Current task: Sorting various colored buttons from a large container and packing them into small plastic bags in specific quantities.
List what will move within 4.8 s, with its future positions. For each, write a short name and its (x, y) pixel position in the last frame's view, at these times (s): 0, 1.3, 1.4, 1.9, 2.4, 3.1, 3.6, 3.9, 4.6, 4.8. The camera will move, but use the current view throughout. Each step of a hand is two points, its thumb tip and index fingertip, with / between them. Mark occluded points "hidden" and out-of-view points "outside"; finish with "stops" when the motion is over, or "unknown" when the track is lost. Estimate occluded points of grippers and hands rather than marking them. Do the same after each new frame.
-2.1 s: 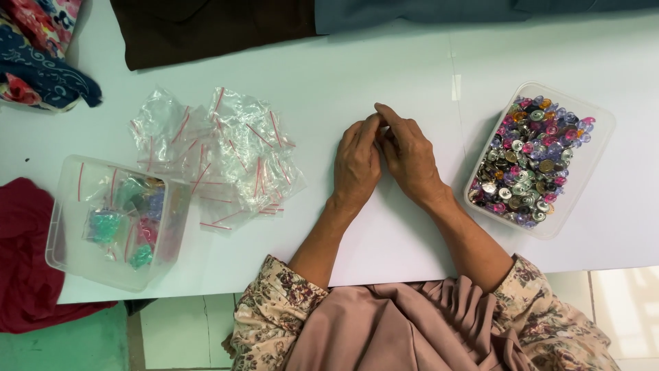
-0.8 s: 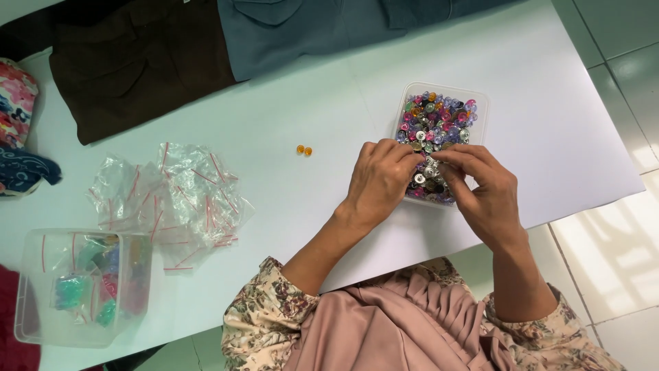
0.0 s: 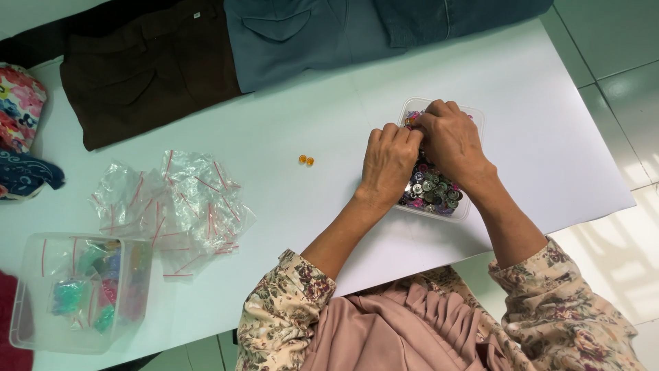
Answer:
orange button: hidden (317, 185) (317, 183) (310, 175) (317, 172) stops
orange button: hidden hidden hidden hidden hidden hidden hidden (407, 154) (306, 198) (309, 200)
left hand: (407, 142)/(417, 138) (299, 195)/(292, 174) (299, 195)/(293, 175) (299, 189)/(293, 172) (357, 163)/(365, 153) (421, 107)/(422, 106) (423, 148)/(422, 138) (401, 159)/(398, 148) (306, 203)/(299, 197) (308, 205)/(300, 192)
right hand: (425, 132)/(419, 126) (310, 191)/(305, 185) (309, 188)/(303, 183) (306, 183)/(301, 175) (383, 193)/(374, 182) (445, 119)/(448, 117) (438, 149)/(439, 143) (414, 158)/(418, 151) (313, 194)/(312, 192) (314, 195)/(311, 189)

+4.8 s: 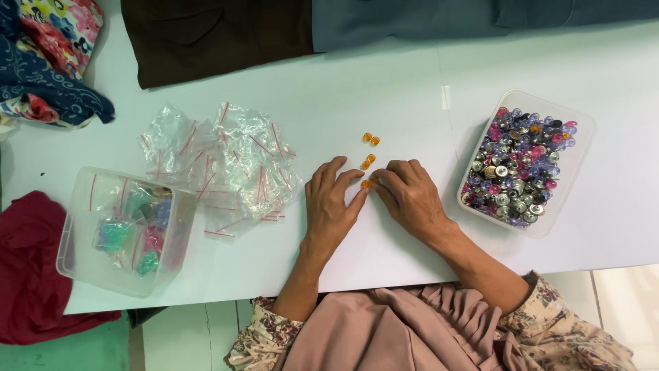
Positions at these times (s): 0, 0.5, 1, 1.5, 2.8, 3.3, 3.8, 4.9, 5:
orange button: (371, 182) (385, 185) (402, 188) stops
orange button: (366, 184) (380, 187) (396, 190) stops
orange button: hidden hidden hidden hidden hidden hidden hidden (509, 201) (454, 217)
orange button: hidden hidden hidden hidden hidden hidden hidden (483, 208) (434, 218)
left hand: (368, 189)/(362, 174) (423, 164)/(430, 147) (529, 139)/(541, 134) (515, 155)/(524, 141) (545, 142)/(551, 133) (523, 173)/(540, 171) (519, 178)/(534, 167) (478, 217)/(498, 199) (436, 227)/(444, 212)
right hand: (377, 180)/(376, 174) (441, 207)/(435, 200) (597, 145)/(587, 136) (572, 157)/(567, 144) (592, 160)/(559, 135) (576, 200)/(554, 172) (563, 189)/(559, 169) (505, 214)/(504, 193) (453, 222)/(447, 208)

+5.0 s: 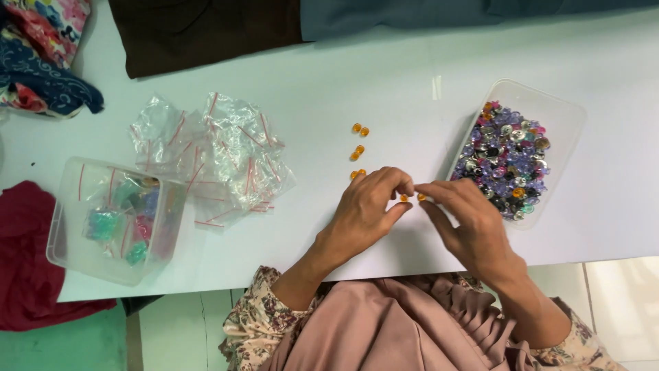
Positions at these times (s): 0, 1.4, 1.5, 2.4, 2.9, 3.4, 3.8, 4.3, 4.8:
orange button: (421, 197) hidden hidden (375, 195) stops
orange button: (404, 198) hidden hidden (368, 193) stops
orange button: hidden hidden hidden hidden hidden (537, 170) (458, 215) (388, 214) (391, 212)
orange button: hidden hidden hidden hidden hidden hidden (411, 210) (379, 217) (382, 213)
left hand: (408, 207)/(414, 192) (367, 183)/(360, 182) (415, 189)/(411, 184) (519, 205)/(518, 193) (518, 210)/(525, 192) (504, 198)/(524, 179) (416, 213)/(421, 198) (373, 218)/(372, 208) (372, 219)/(368, 206)
right hand: (423, 202)/(415, 188) (393, 204)/(383, 205) (441, 222)/(431, 220) (507, 132)/(502, 129) (541, 184)/(533, 168) (557, 190)/(561, 171) (468, 218)/(463, 209) (389, 213)/(380, 213) (382, 214)/(375, 213)

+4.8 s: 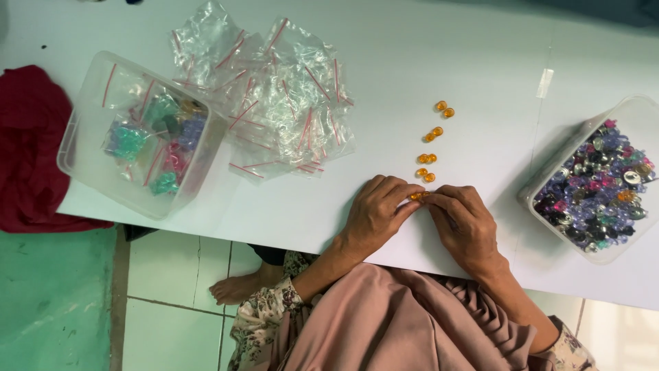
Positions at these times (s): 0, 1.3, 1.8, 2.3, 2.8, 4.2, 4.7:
small clear zip bag: hidden (312, 113) (390, 140) (449, 161) (418, 166) (405, 161) (406, 163)
orange button: (440, 106) (440, 106) (440, 106) (440, 106) (440, 106) (446, 121) hidden
left hand: (419, 202)/(422, 188) (292, 104)/(293, 106) (377, 149)/(384, 131) (436, 161)/(438, 160) (440, 193)/(440, 138) (413, 192)/(423, 139) (413, 192)/(422, 139)
right hand: (432, 200)/(427, 197) (322, 116)/(311, 96) (406, 142)/(404, 136) (475, 164)/(477, 153) (423, 181)/(431, 179) (445, 130)/(440, 116) (447, 142)/(440, 129)

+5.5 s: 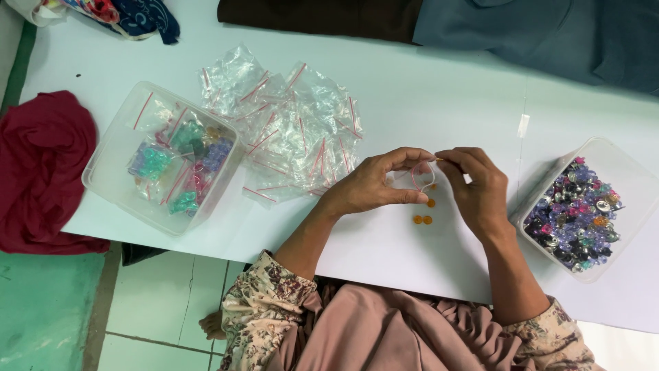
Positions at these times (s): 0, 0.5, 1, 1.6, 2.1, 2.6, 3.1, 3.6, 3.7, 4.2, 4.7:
orange button: (431, 187) (431, 187) (440, 179) (449, 170) hidden hidden hidden hidden hidden hidden hidden
orange button: (419, 186) (419, 186) (430, 179) (444, 171) hidden hidden hidden hidden hidden hidden hidden
orange button: (431, 203) (431, 203) (431, 203) (431, 203) (441, 197) (449, 192) hidden hidden hidden hidden hidden
orange button: (427, 220) (427, 220) (427, 220) (427, 220) (427, 220) (427, 220) (427, 220) (427, 203) (427, 199) (427, 183) hidden
orange button: (417, 218) (417, 218) (417, 218) (417, 218) (417, 218) (417, 218) (417, 218) (416, 199) (416, 195) (415, 177) hidden
left hand: (421, 204)/(429, 160) (422, 205)/(429, 161) (424, 204)/(430, 161) (422, 207)/(428, 164) (423, 206)/(430, 161) (423, 206)/(431, 163) (425, 209)/(431, 165) (422, 207)/(429, 163) (421, 207)/(430, 163) (422, 208)/(428, 165) (400, 156)/(423, 145)
right hand: (443, 163)/(440, 156) (449, 173)/(446, 162) (433, 189)/(431, 182) (447, 178)/(445, 165) (435, 202)/(434, 191) (445, 195)/(443, 187) (450, 198)/(452, 181) (415, 220)/(410, 212) (416, 219)/(413, 212) (438, 181)/(438, 166) (451, 163)/(444, 142)

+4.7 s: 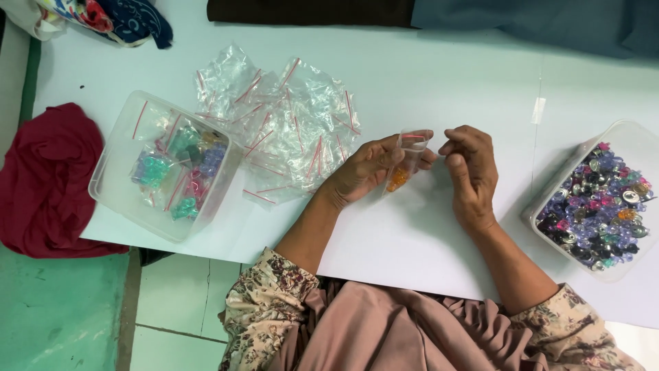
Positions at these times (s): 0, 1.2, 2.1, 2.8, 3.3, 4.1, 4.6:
small clear zip bag: (407, 161) (436, 133) (430, 132) (439, 119) (429, 128) (432, 132) (437, 130)
left hand: (399, 150)/(427, 136) (418, 146)/(418, 108) (418, 140)/(416, 133) (420, 140)/(415, 119) (421, 138)/(413, 136) (416, 137)/(415, 139) (422, 144)/(416, 146)
right hand: (457, 154)/(449, 130) (457, 136)/(458, 131) (423, 140)/(433, 144) (435, 127)/(432, 136) (439, 132)/(436, 139) (422, 150)/(423, 150) (425, 147)/(426, 141)

